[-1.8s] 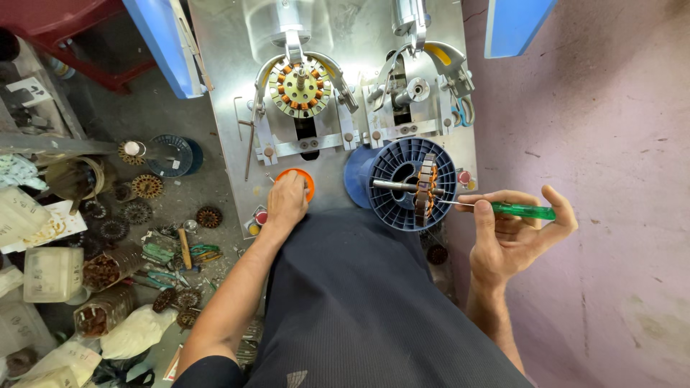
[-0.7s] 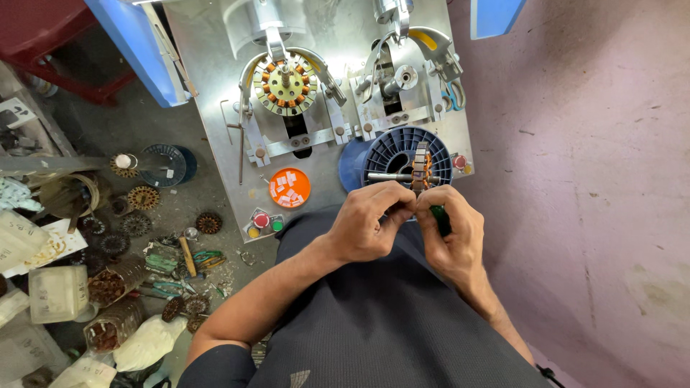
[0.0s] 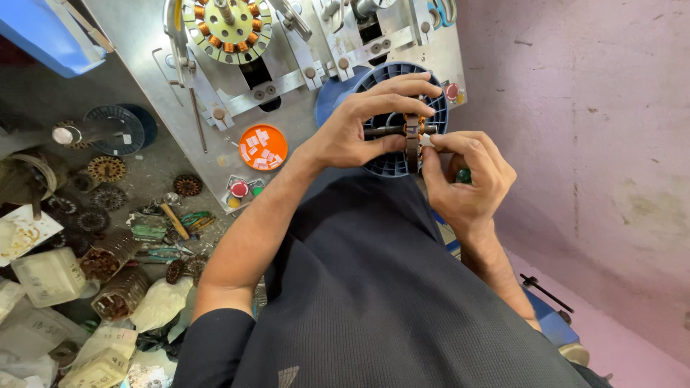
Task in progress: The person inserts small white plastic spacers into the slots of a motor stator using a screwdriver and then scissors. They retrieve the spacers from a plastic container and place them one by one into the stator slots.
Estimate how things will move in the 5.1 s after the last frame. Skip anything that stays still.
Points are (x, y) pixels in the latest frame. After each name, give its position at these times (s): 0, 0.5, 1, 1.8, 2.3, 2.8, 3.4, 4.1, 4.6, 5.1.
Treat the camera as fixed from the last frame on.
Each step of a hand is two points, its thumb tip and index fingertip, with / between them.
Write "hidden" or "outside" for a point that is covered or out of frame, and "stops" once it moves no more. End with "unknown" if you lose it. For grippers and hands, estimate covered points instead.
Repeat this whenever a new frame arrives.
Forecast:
green-handled screwdriver: (464, 176) (457, 178) (455, 164) (471, 125) (502, 121) (484, 175) (454, 149) (455, 148) (508, 130) (504, 141)
left hand: (411, 151)/(430, 113) (407, 153)/(425, 121) (406, 143)/(423, 119) (403, 146)/(421, 113) (413, 190)/(425, 97) (406, 151)/(426, 103) (406, 147)/(421, 117) (394, 137)/(394, 106) (248, 170)/(238, 167) (254, 157)/(245, 155)
right hand: (430, 143)/(437, 139) (425, 142)/(432, 139) (428, 140)/(426, 138) (424, 140)/(430, 126) (524, 99)/(542, 87) (458, 159)/(521, 173) (433, 144)/(476, 149) (430, 141)/(477, 142) (491, 127)/(506, 119) (487, 125)/(545, 112)

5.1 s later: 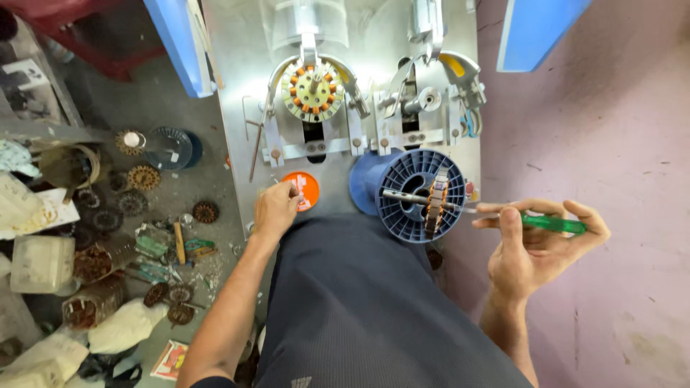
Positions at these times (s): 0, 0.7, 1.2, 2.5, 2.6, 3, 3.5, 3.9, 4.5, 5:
green-handled screwdriver: (528, 220) (476, 252) (470, 250) (472, 237) (471, 234) (492, 218) (490, 203) (483, 213) (489, 213) (484, 221)
copper-wound motor stator with shaft: (436, 202) (436, 202) (436, 202) (447, 212) (446, 211) (446, 211) (445, 205) (441, 206) stops
small white plastic spacer: hidden (443, 230) (446, 233) (455, 212) (454, 211) (455, 208) (455, 208) (455, 209) (455, 210) (453, 203)
left hand: (302, 196)/(295, 193) (439, 231)/(439, 223) (439, 238)/(445, 229) (442, 212)/(457, 197) (442, 213)/(456, 198) (440, 216)/(461, 190) (430, 212)/(455, 183) (431, 212)/(452, 186) (438, 211)/(456, 185) (434, 218)/(448, 197)
right hand: (516, 205)/(561, 205) (443, 231)/(453, 224) (449, 231)/(452, 231) (458, 214)/(460, 210) (457, 216)/(458, 211) (457, 215)/(461, 207) (454, 210)/(464, 202) (453, 213)/(460, 201) (458, 207)/(468, 197) (451, 213)/(471, 205)

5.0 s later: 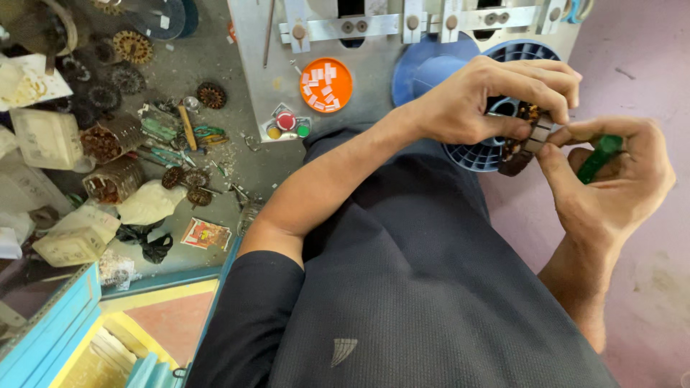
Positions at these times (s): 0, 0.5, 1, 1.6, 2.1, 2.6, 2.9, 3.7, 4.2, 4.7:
green-handled screwdriver: (596, 162) (592, 183) (556, 174) (559, 163) (554, 162) (556, 157) (553, 166) (605, 181) (582, 172) (585, 183)
copper-wound motor stator with shaft: (530, 135) (537, 122) (529, 113) (532, 103) (529, 102) (523, 98) (524, 107) (516, 122) (532, 119) (532, 119)
small white plastic spacer: (555, 128) (570, 145) hidden hidden hidden hidden hidden (592, 143) (546, 166) (547, 178)
left hand: (519, 145)/(557, 121) (519, 147)/(525, 115) (512, 168)/(514, 127) (511, 165)/(508, 124) (508, 161)/(507, 122) (505, 156)/(501, 114) (508, 164)/(500, 120) (506, 193)/(504, 117) (468, 172)/(455, 111) (318, 116)/(320, 114)
right hand: (546, 142)/(584, 136) (555, 146)/(581, 151) (537, 135)/(541, 138) (532, 135)/(538, 145) (531, 138)/(536, 142) (527, 131)/(534, 132) (531, 136)/(539, 142) (598, 158)/(603, 163) (557, 153)/(571, 158) (561, 159)/(575, 162)

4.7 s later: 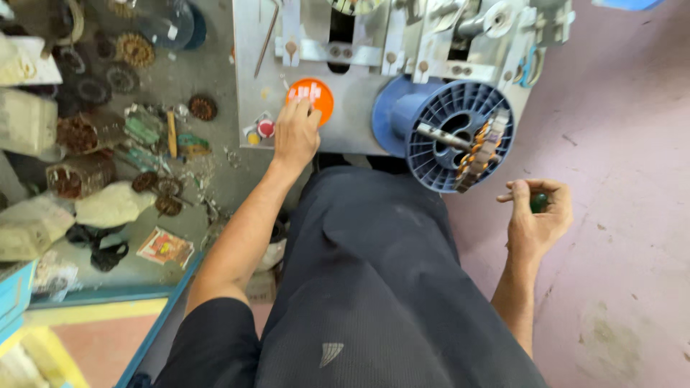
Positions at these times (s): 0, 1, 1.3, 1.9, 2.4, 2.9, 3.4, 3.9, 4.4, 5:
green-handled screwdriver: (537, 203) (494, 195) (491, 200) (545, 215) (531, 218) (533, 208) (528, 206) (566, 194) (557, 190) (584, 205)
copper-wound motor stator with shaft: (482, 151) (482, 151) (482, 151) (506, 163) (505, 168) (504, 169) (502, 170) (501, 172) (507, 174) (486, 164)
small white plastic spacer: hidden (449, 170) (472, 170) (522, 175) (522, 177) (523, 172) (520, 173) hidden hidden hidden
left hand: (310, 125)/(313, 122) (434, 167)/(437, 164) (458, 181)/(468, 178) (491, 168)/(552, 155) (495, 176)/(532, 159) (507, 169)/(532, 156) (503, 171)/(531, 154) (494, 176)/(545, 154) (496, 172)/(537, 157) (489, 210)/(548, 143)
right hand: (519, 181)/(529, 184) (451, 172)/(463, 160) (469, 177)/(477, 174) (521, 180)/(538, 180) (520, 179)/(533, 184) (524, 176)/(532, 176) (522, 179)/(526, 175) (518, 178)/(530, 178) (525, 177)/(534, 176) (611, 207)/(629, 210)

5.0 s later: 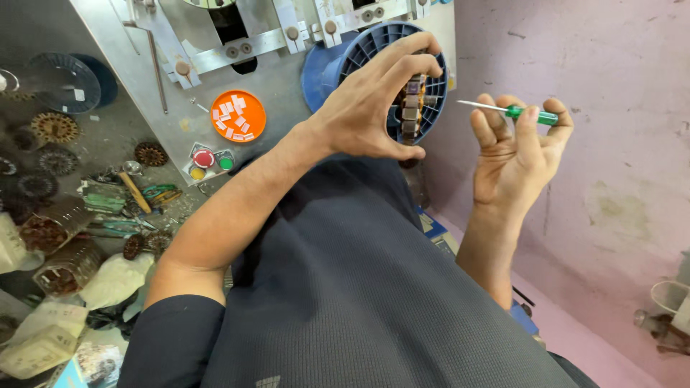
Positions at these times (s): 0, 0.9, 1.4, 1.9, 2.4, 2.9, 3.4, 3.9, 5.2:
green-handled screwdriver: (512, 111) (475, 111) (508, 92) (458, 131) (543, 83) (539, 89) (542, 93) (535, 91) (550, 92)
small white plastic spacer: hidden hidden hidden hidden hidden hidden hidden (211, 126) (194, 105)
left hand: (420, 156)/(441, 67) (413, 110)/(440, 72) (414, 112)/(437, 81) (398, 117)/(414, 77) (203, 142)/(195, 135) (229, 119)/(223, 113) (207, 123)/(205, 115) (209, 131)/(210, 123) (213, 122)/(210, 110)
right hand: (534, 104)/(558, 97) (460, 109)/(516, 106) (477, 93)/(548, 75) (441, 114)/(484, 114) (591, 92)/(560, 85) (555, 85)/(538, 89) (559, 86)/(542, 92) (551, 90)/(537, 83) (552, 71)/(614, 45)

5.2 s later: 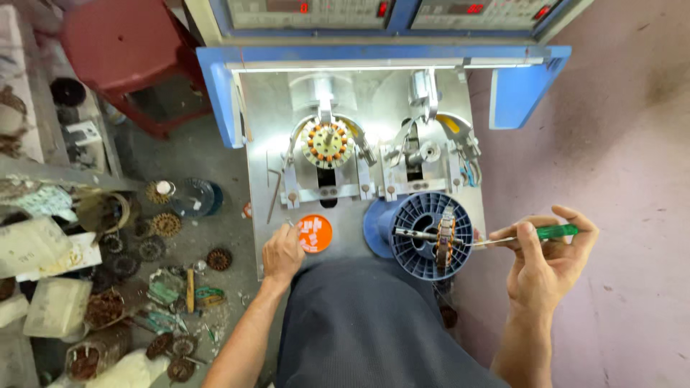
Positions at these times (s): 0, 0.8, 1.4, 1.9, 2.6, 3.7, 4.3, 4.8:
green-handled screwdriver: (528, 236) (469, 262) (469, 278) (486, 279) (482, 284) (472, 283) (465, 281) (472, 273)
copper-wound motor stator with shaft: (445, 238) (445, 238) (445, 238) (445, 238) (447, 256) (444, 257) stops
small white plastic spacer: (290, 223) (430, 244) (438, 262) (459, 260) (457, 261) (452, 261) hidden hidden
left hand: (297, 237)/(298, 229) (425, 239)/(427, 237) (434, 262)/(436, 260) (439, 256)/(439, 246) (442, 264)/(453, 248) stops
right hand: (526, 224)/(557, 214) (436, 246)/(443, 238) (441, 263)/(444, 258) (465, 263)/(472, 256) (460, 264)/(466, 259) (457, 263)/(458, 259) stops

